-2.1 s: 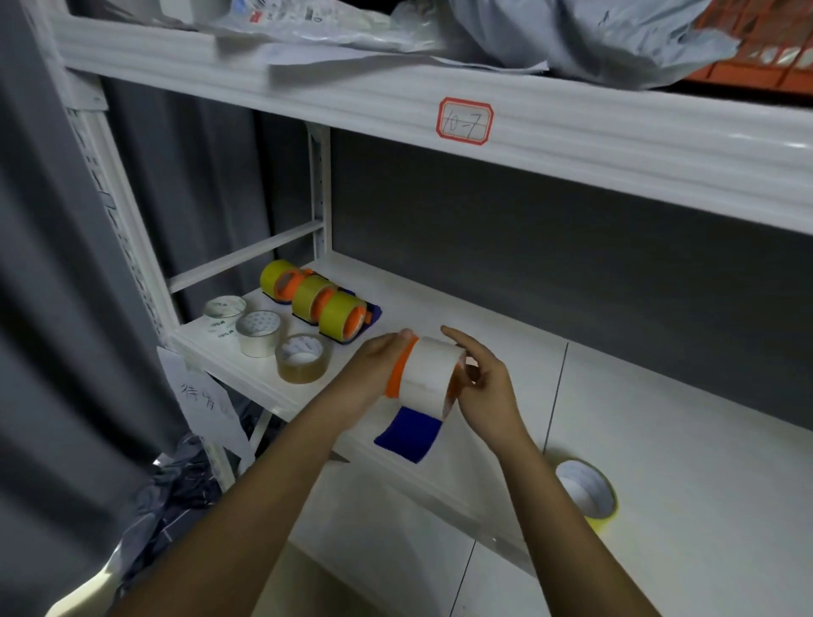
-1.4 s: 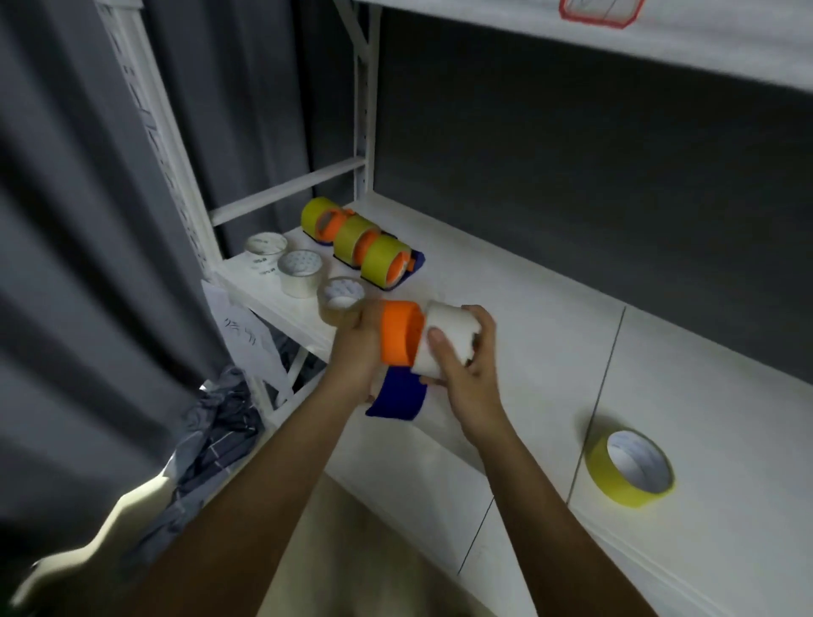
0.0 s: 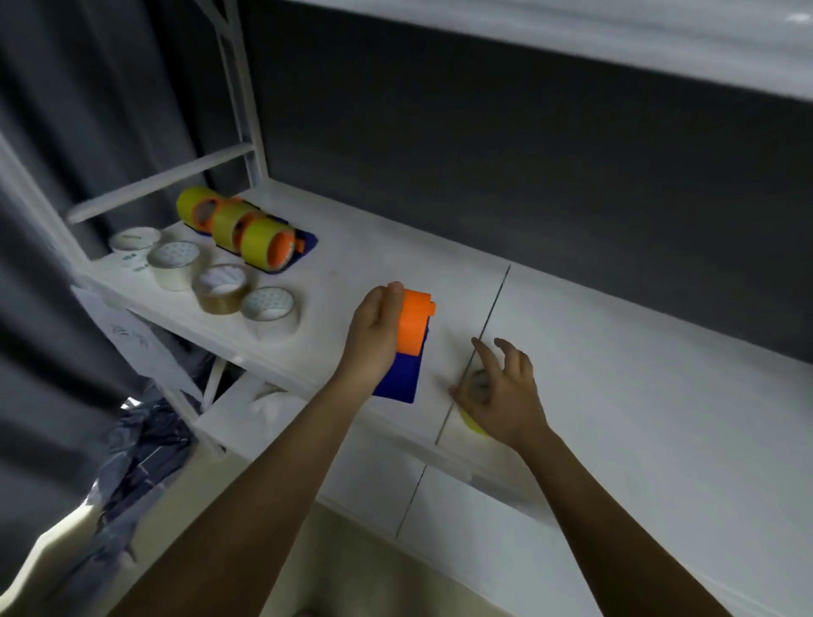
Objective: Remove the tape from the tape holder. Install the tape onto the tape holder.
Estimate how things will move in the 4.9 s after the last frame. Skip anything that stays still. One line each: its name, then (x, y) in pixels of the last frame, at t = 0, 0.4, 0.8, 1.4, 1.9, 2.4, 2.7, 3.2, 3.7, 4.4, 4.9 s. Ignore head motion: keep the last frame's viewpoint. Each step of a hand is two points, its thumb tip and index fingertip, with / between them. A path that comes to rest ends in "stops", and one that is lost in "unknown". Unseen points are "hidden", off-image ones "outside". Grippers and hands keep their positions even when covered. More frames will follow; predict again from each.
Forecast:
orange and blue tape dispenser: (409, 341) (467, 384) (480, 402) (502, 419) (502, 427) (518, 405) (524, 397) (534, 380) (545, 342) (529, 341) (530, 362)
yellow tape roll: (475, 401) (487, 407) (534, 402) (558, 427) (561, 438) (570, 426) (571, 428) (564, 418) (540, 380) (534, 381) (530, 397)
left hand: (393, 277)/(407, 307) (445, 324)/(459, 353) (457, 351)/(475, 364) (487, 416)/(500, 418) (484, 416)/(498, 412) (492, 401)/(506, 395) (505, 394)/(517, 388) (525, 385)/(534, 383) (478, 357)/(479, 344) (495, 365)/(491, 361) (493, 374)/(501, 368)
right hand: (451, 386)/(477, 338) (462, 423)/(468, 363) (505, 383)/(520, 352) (542, 407)/(546, 383) (551, 414)/(550, 388) (563, 404)/(551, 371) (556, 406)/(545, 373) (558, 389)/(543, 358) (556, 361)/(531, 347) (545, 363)/(528, 338) (508, 431)/(519, 349)

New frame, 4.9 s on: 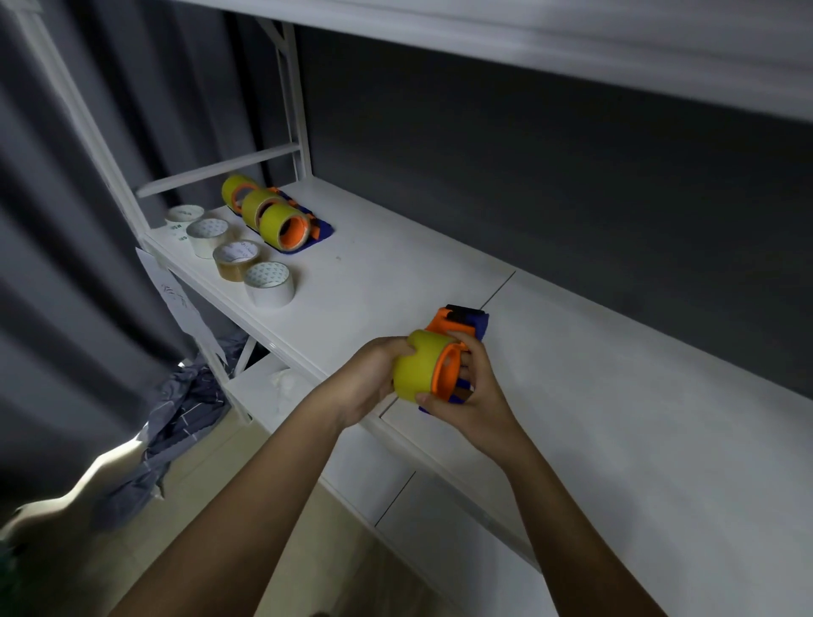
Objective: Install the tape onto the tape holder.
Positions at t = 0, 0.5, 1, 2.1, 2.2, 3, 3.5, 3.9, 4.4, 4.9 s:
orange and blue tape dispenser: (452, 343) (451, 329) (433, 338) (438, 317) (438, 316) (437, 309) (435, 314) (428, 308) (423, 313) (435, 348)
yellow tape roll: (427, 368) (430, 356) (418, 364) (421, 348) (421, 349) (419, 345) (418, 349) (413, 343) (406, 351) (419, 387)
left hand: (414, 348)/(432, 349) (409, 343)/(431, 338) (404, 349)/(424, 344) (404, 335)/(427, 330) (405, 338)/(429, 332) (401, 333)/(426, 326) (402, 332)/(425, 327) (391, 331)/(418, 326) (382, 342)/(413, 332) (404, 374)/(432, 362)
right hand: (413, 401)/(442, 329) (417, 391)/(445, 320) (412, 376)/(441, 318) (402, 386)/(428, 314) (404, 383)/(433, 314) (403, 366)/(432, 308) (405, 372)/(432, 312) (395, 382)/(427, 315) (398, 375)/(429, 314) (436, 388)/(428, 371)

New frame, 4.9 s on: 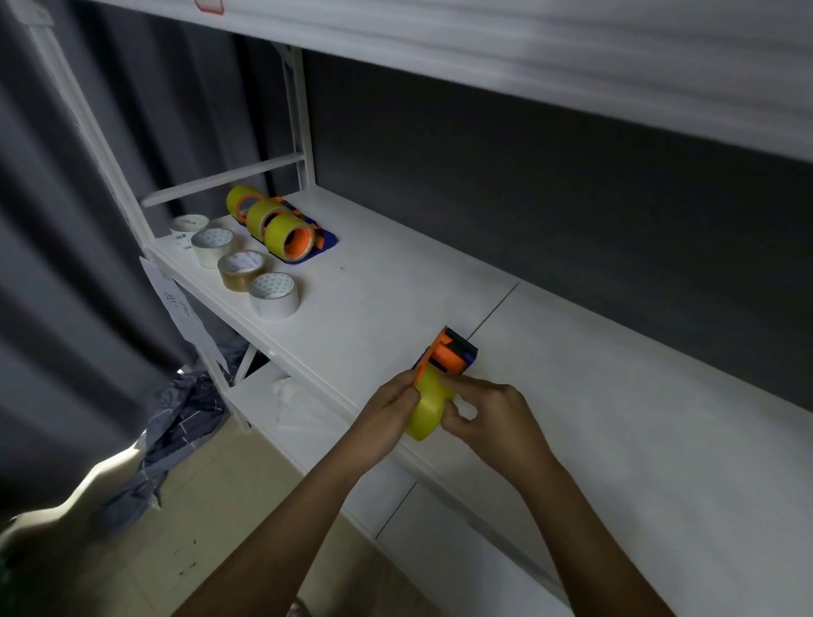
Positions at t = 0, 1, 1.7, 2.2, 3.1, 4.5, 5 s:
orange and blue tape dispenser: (443, 364) (432, 390) (432, 389) (428, 391) (428, 406) stops
yellow tape roll: (428, 403) (412, 422) (412, 413) stops
left hand: (412, 389)/(440, 378) (398, 407)/(423, 397) (424, 430)/(406, 376) (421, 434)/(417, 388) (421, 434)/(420, 384) (423, 433)/(420, 378) (426, 433)/(419, 377)
right hand: (445, 404)/(436, 387) (431, 421)/(423, 414) (426, 414)/(419, 407) (432, 413)/(456, 425) (432, 404)/(454, 420) (425, 402)/(419, 401) (446, 402)/(432, 397)

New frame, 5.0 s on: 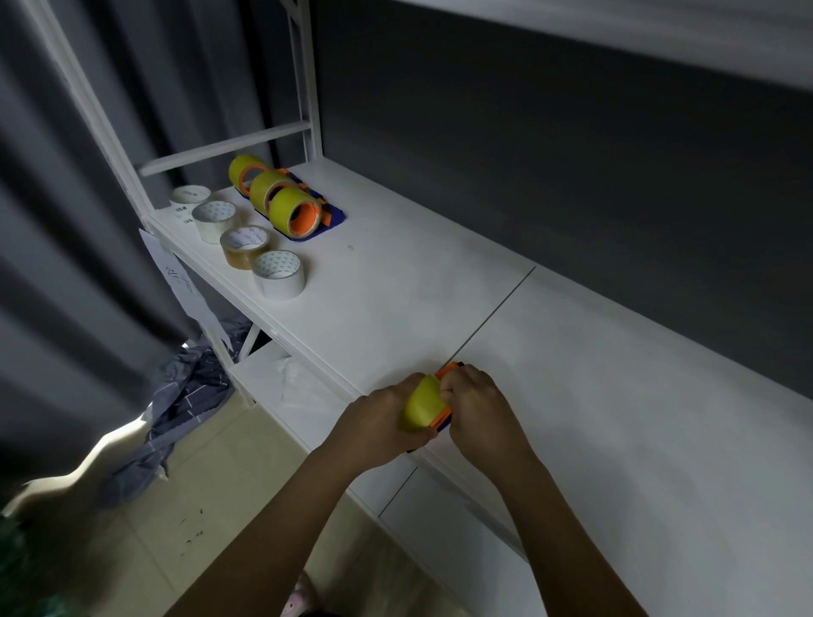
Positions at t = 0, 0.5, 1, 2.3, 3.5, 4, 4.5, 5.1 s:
orange and blue tape dispenser: (440, 394) (445, 402) (442, 399) (441, 417) (443, 426) (447, 424) (457, 400) (466, 369)
yellow tape roll: (424, 402) (428, 404) (426, 404) (424, 408) (425, 425) (435, 406) (439, 398) (441, 382)
left hand: (438, 427)/(431, 367) (438, 431)/(434, 369) (438, 431)/(434, 368) (433, 436)/(431, 380) (434, 372)/(418, 398) (455, 414)/(424, 373) (461, 413)/(429, 375) (458, 403)/(426, 365)
right hand: (460, 395)/(444, 389) (453, 383)/(446, 390) (441, 388)/(443, 391) (456, 375)/(446, 376) (439, 374)/(436, 392) (447, 381)/(439, 386) (473, 375)/(463, 377) (510, 350)/(501, 356)

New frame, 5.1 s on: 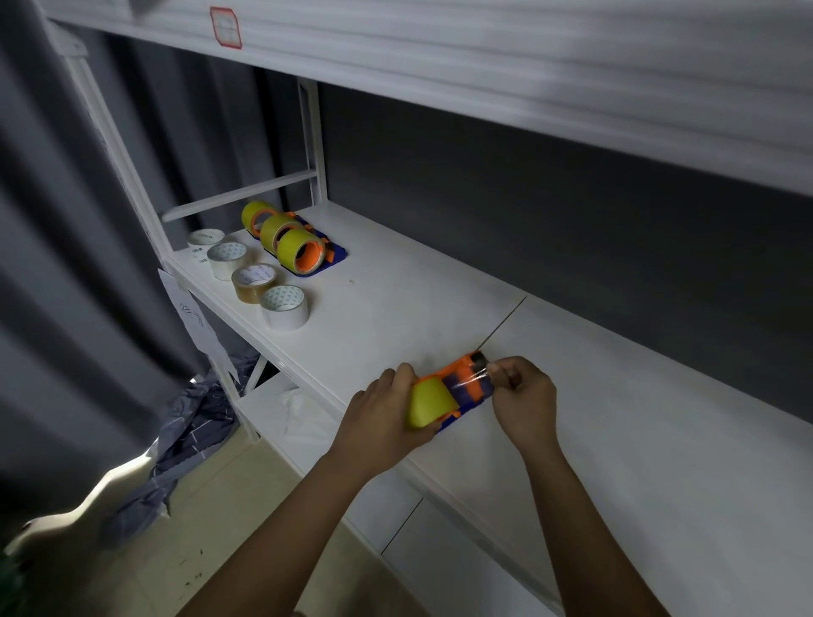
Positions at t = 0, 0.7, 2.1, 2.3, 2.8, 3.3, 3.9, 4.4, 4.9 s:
orange and blue tape dispenser: (453, 389) (445, 398) (443, 353) (441, 352) (444, 349) (436, 336) (426, 317) (426, 323) (433, 331)
yellow tape roll: (431, 402) (427, 401) (406, 365) (404, 364) (404, 362) (395, 347) (390, 326) (392, 337) (401, 344)
left hand: (447, 421)/(417, 386) (457, 418)/(416, 376) (416, 385)/(393, 342) (415, 385)/(392, 340) (410, 384)/(390, 337) (402, 362)/(376, 319) (390, 347)/(368, 305) (405, 339)/(379, 290) (427, 366)/(398, 308)
right hand: (496, 372)/(487, 377) (481, 356)/(473, 362) (512, 350)/(504, 357) (511, 340)/(502, 349) (501, 309)/(494, 312) (504, 308)/(496, 318) (500, 294)/(493, 297) (494, 290)/(489, 294) (498, 284)/(493, 287)

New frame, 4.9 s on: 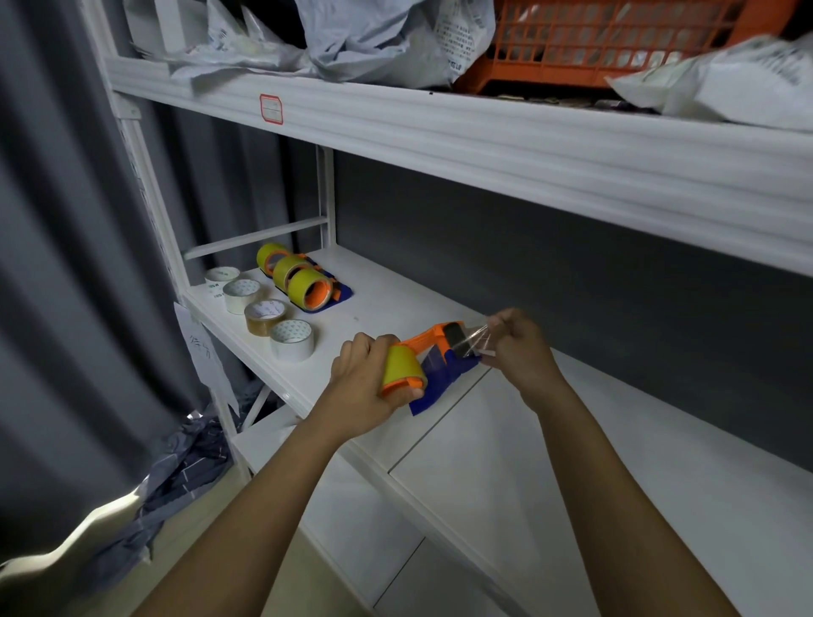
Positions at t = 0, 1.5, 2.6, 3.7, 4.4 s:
orange and blue tape dispenser: (431, 360) (413, 355) (400, 344) (249, 330) (271, 313)
yellow tape roll: (401, 371) (385, 370) (372, 366) (234, 358) (261, 332)
left hand: (425, 392)/(400, 339) (405, 391)/(384, 339) (393, 379)/(374, 328) (242, 339)/(236, 322) (241, 305)/(260, 320)
right hand: (490, 319)/(485, 322) (481, 326)/(475, 338) (432, 320)/(423, 319) (274, 326)/(262, 325) (260, 321)/(273, 321)

